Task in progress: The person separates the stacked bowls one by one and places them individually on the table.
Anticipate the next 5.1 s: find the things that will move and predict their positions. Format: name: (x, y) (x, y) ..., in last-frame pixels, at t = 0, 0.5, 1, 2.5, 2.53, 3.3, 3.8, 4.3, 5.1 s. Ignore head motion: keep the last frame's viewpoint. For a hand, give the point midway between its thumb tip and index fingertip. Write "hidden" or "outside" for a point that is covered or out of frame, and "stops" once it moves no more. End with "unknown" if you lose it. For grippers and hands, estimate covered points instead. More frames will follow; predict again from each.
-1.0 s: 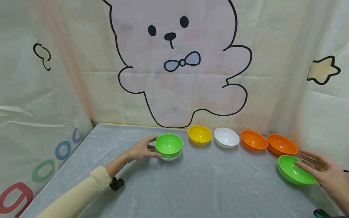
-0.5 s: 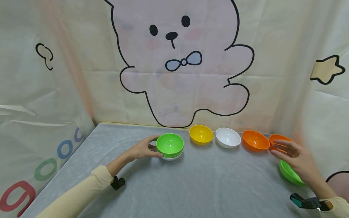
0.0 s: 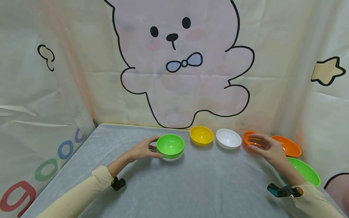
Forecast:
right hand: (253, 143) (233, 138) (219, 136) (186, 142) (186, 142) (177, 145) stops

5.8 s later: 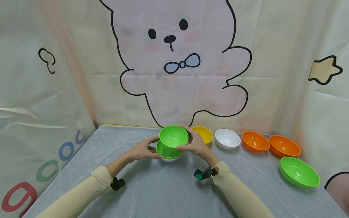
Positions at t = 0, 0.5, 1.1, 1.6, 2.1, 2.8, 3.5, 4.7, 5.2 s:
green plastic bowl: (174, 137) (180, 135) (188, 138) (194, 141) (202, 144) (213, 150) (224, 155) (253, 162) (256, 163)
right hand: (179, 137) (185, 135) (193, 138) (199, 141) (208, 144) (220, 150) (231, 155) (260, 162) (264, 163)

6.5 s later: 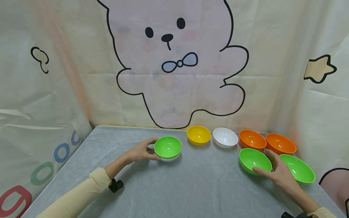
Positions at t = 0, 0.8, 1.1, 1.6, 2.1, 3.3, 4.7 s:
right hand: (263, 159) (259, 150) (250, 149) (231, 145) (213, 143) (185, 144) (173, 147)

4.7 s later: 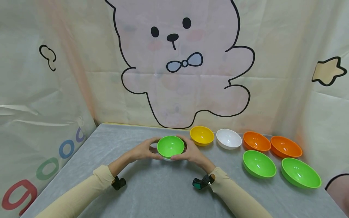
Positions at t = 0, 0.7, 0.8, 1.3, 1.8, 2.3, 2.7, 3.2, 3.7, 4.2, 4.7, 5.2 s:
green plastic bowl: (171, 147) (171, 146) (171, 145) (175, 140) (182, 139) (188, 139) (193, 140) (197, 143) (199, 147) (210, 150) (219, 156) (221, 159)
white plastic bowl: hidden (169, 159) (169, 159) (169, 154) (169, 151) stops
right hand: (176, 146) (175, 146) (175, 145) (179, 141) (187, 139) (193, 139) (198, 141) (203, 143) (205, 146) (216, 150) (224, 156) (227, 158)

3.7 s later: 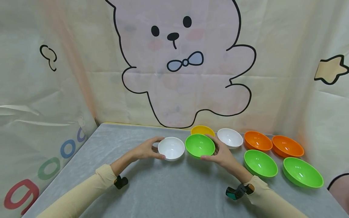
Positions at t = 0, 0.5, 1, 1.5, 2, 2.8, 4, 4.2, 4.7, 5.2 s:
green plastic bowl: (200, 147) (211, 150) (220, 156) (222, 159) stops
white plastic bowl: (171, 148) (171, 148) (171, 148) (171, 149) (172, 149) (172, 148) (172, 148) (172, 147) (176, 147) (180, 149)
left hand: (167, 148) (167, 148) (167, 148) (167, 148) (168, 148) (168, 148) (171, 148) (171, 148) (175, 146) (180, 148)
right hand: (206, 146) (217, 150) (225, 156) (228, 158) stops

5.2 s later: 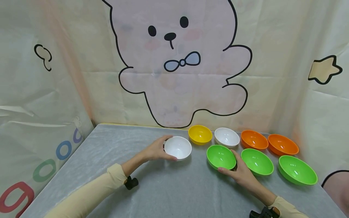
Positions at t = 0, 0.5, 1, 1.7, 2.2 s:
white plastic bowl: (178, 148) (184, 150) (189, 152) (192, 153) (192, 154)
left hand: (177, 148) (184, 150) (189, 151) (192, 153) (192, 153)

